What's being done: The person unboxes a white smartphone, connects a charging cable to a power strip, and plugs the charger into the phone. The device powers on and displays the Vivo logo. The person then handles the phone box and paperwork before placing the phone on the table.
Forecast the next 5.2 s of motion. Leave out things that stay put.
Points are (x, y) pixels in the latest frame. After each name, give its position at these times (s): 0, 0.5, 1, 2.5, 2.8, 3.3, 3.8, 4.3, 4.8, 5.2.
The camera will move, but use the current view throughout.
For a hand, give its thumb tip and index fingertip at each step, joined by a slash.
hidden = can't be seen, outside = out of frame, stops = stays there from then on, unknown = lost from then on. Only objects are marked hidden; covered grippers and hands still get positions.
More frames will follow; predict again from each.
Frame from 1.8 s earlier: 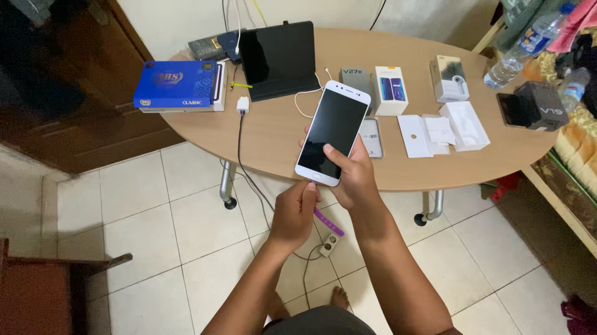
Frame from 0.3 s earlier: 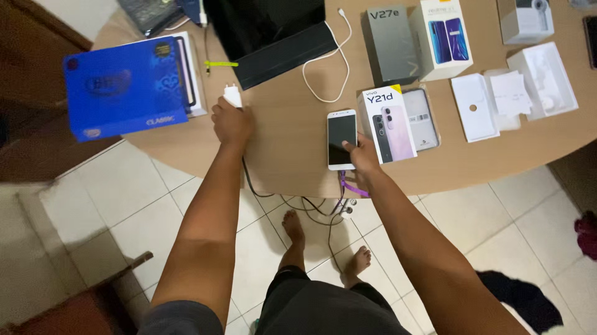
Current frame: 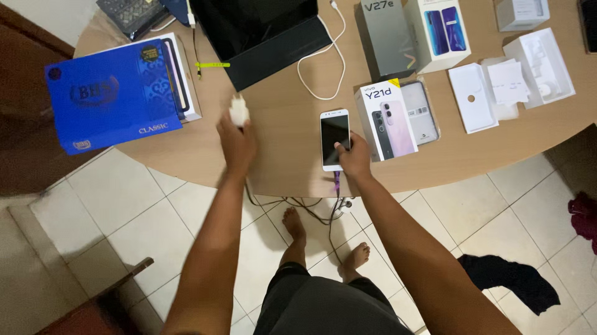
white Vivo smartphone: (335, 140) (358, 158) (358, 158) (358, 158) (358, 158) (322, 128) (272, 122) (272, 131) (279, 135) (279, 135)
white charger adapter: (239, 111) (326, 209) (387, 244) (355, 265) (368, 229) (333, 143) (275, 135) (279, 146) (308, 151) (335, 167)
white two-socket power strip: (343, 206) (343, 206) (343, 206) (443, 244) (465, 243) (402, 201) (346, 140) (346, 142) (348, 153) (345, 157)
purple charging cable: (298, 203) (352, 229) (329, 218) (366, 230) (382, 273) (323, 215) (270, 208) (265, 229) (273, 219) (272, 208)
left hand: (249, 120)/(228, 109) (323, 211)/(321, 194) (380, 249)/(367, 234) (354, 271)/(336, 250) (375, 220)/(355, 206) (339, 160)/(312, 140) (291, 153)/(260, 130) (289, 156)/(267, 143) (288, 160)/(299, 146) (326, 180)/(331, 171)
right hand: (335, 143)/(339, 135) (372, 180)/(374, 165) (395, 241)/(395, 242) (457, 259)/(459, 272) (482, 247)/(485, 268) (422, 210)/(418, 227) (365, 149)/(364, 158) (345, 159)/(361, 157) (357, 173)/(365, 152) (356, 177)/(360, 148)

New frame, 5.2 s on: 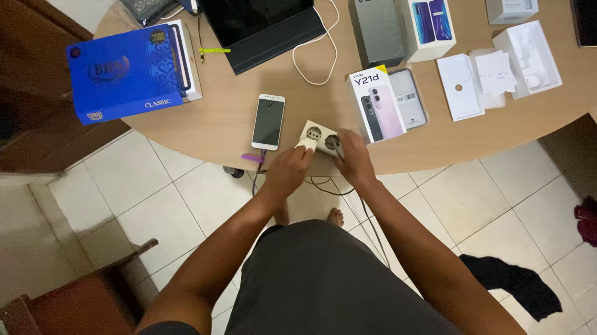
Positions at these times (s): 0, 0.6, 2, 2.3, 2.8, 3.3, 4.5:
white Vivo smartphone: (269, 122) (269, 122) (264, 120) (260, 123) (255, 121) (253, 113) (244, 49)
white charger adapter: (307, 144) (310, 141) (306, 138) (306, 142) (301, 140) (309, 141) (290, 139)
white two-socket power strip: (323, 139) (323, 139) (308, 142) (302, 145) (299, 141) (310, 141) (304, 144)
purple charging cable: (256, 181) (260, 189) (253, 194) (248, 192) (247, 190) (256, 178) (250, 165)
left hand: (305, 158)/(309, 150) (307, 158)/(312, 147) (264, 137)/(244, 115) (259, 131)/(242, 113) (265, 143)/(234, 117) (274, 132)/(235, 108) (253, 96)/(229, 46)
right hand: (336, 159)/(339, 132) (336, 159)/(336, 134) (313, 146)/(313, 131) (307, 150)/(310, 134) (308, 147)/(310, 132) (312, 152)/(311, 135) (308, 74)/(296, 62)

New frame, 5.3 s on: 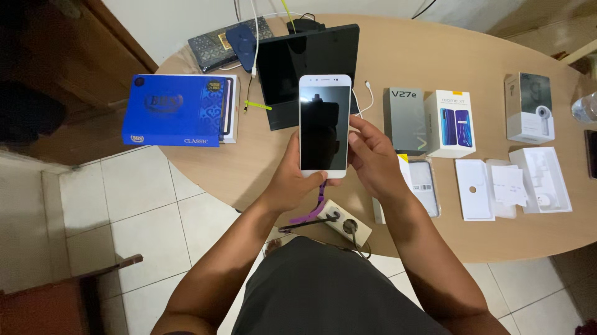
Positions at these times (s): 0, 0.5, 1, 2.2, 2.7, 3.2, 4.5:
white Vivo smartphone: (325, 127) (325, 127) (325, 127) (325, 127) (325, 125) (351, 135) (321, 137)
purple charging cable: (291, 224) (290, 225) (290, 224) (290, 223) (291, 222) (343, 193) (296, 227)
left hand: (326, 171)/(321, 127) (325, 172)/(320, 126) (324, 173)/(317, 124) (322, 175)/(318, 124) (321, 173)/(320, 125) (360, 194)/(353, 149) (323, 182)/(319, 145)
right hand: (352, 135)/(341, 118) (351, 135)/(340, 118) (352, 136)/(341, 120) (352, 136)/(341, 120) (354, 134)/(345, 114) (379, 119)/(327, 121) (341, 139)/(341, 109)

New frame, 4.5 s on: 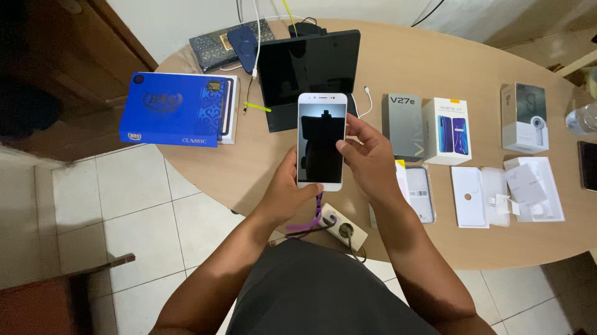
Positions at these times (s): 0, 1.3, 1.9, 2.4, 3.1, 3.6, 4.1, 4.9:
white Vivo smartphone: (321, 141) (322, 141) (320, 141) (321, 134) (359, 116) (384, 103) (380, 105) (334, 129)
purple charging cable: (295, 231) (294, 233) (294, 232) (285, 230) (309, 207) (326, 171) (323, 170) (292, 225)
left hand: (322, 186)/(318, 149) (321, 187)/(319, 150) (321, 185)/(320, 150) (286, 150)/(327, 150) (323, 142)/(337, 141) (344, 162)/(348, 165) (341, 164)/(345, 165) (339, 179)/(306, 118)
right hand: (340, 144)/(341, 114) (341, 143)/(341, 114) (341, 143)/(345, 111) (339, 145)/(346, 107) (393, 101)/(348, 91) (423, 99)/(379, 81) (418, 98)/(373, 79) (360, 116)/(331, 108)

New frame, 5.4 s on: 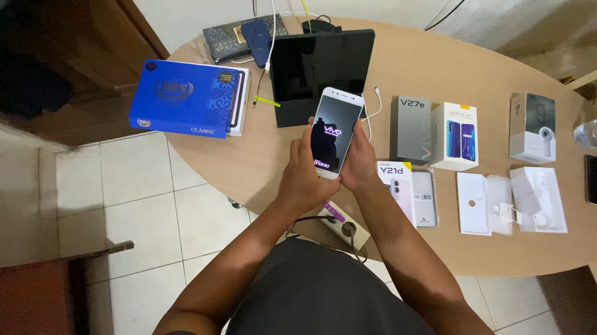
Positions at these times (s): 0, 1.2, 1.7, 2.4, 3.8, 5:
white Vivo smartphone: (334, 133) (326, 132) (313, 132) (286, 141) (254, 149) (259, 155)
white charger adapter: (332, 218) (332, 218) (332, 218) (332, 218) (328, 216) (328, 275)
white two-socket power strip: (344, 225) (344, 225) (344, 225) (344, 225) (335, 222) (338, 286)
purple charging cable: (297, 221) (299, 217) (295, 217) (282, 227) (262, 220) (264, 239)
left hand: (336, 180)/(307, 126) (308, 164)/(310, 143) (291, 158)/(300, 141) (294, 170)/(265, 136) (262, 169)/(234, 145) (246, 234)/(244, 221)
right hand: (359, 121)/(329, 115) (351, 130)/(347, 106) (334, 129)/(332, 102) (300, 145)/(302, 124) (342, 242)/(352, 215) (340, 303)/(359, 284)

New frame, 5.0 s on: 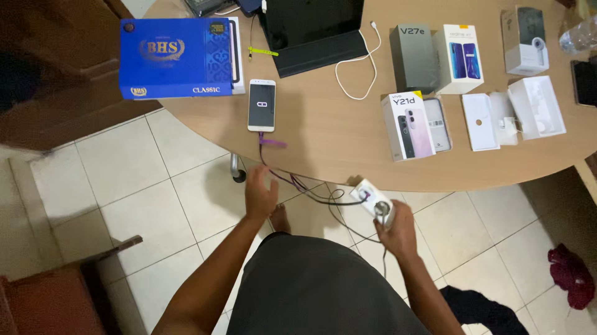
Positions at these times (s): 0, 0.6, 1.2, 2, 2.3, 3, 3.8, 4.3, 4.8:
white Vivo smartphone: (262, 105) (262, 105) (262, 105) (259, 110) (259, 109) (367, 139) (503, 193) (434, 152) (342, 119)
white charger adapter: (364, 195) (366, 274) (319, 213) (261, 201) (260, 199) (273, 204) (307, 234) (300, 226) (276, 223)
white two-socket power strip: (374, 203) (377, 280) (330, 220) (279, 209) (278, 208) (292, 216) (327, 243) (322, 234) (301, 229)
purple charging cable: (291, 181) (304, 216) (282, 185) (228, 182) (233, 183) (236, 207) (409, 331) (261, 258) (248, 244)
left hand: (274, 179)/(268, 168) (309, 223)/(306, 226) (282, 189)/(271, 188) (283, 220)/(275, 214) (281, 219)/(277, 213) (284, 218)/(287, 207) (311, 241)/(313, 220) (304, 230)/(309, 214) (286, 232)/(289, 216)
right hand: (376, 221)/(391, 199) (382, 288)/(387, 266) (338, 234)/(345, 213) (247, 136)/(265, 112) (241, 132)/(269, 99) (319, 182)/(406, 155) outside/(484, 238) (395, 224)/(530, 207) (319, 166)/(370, 128)

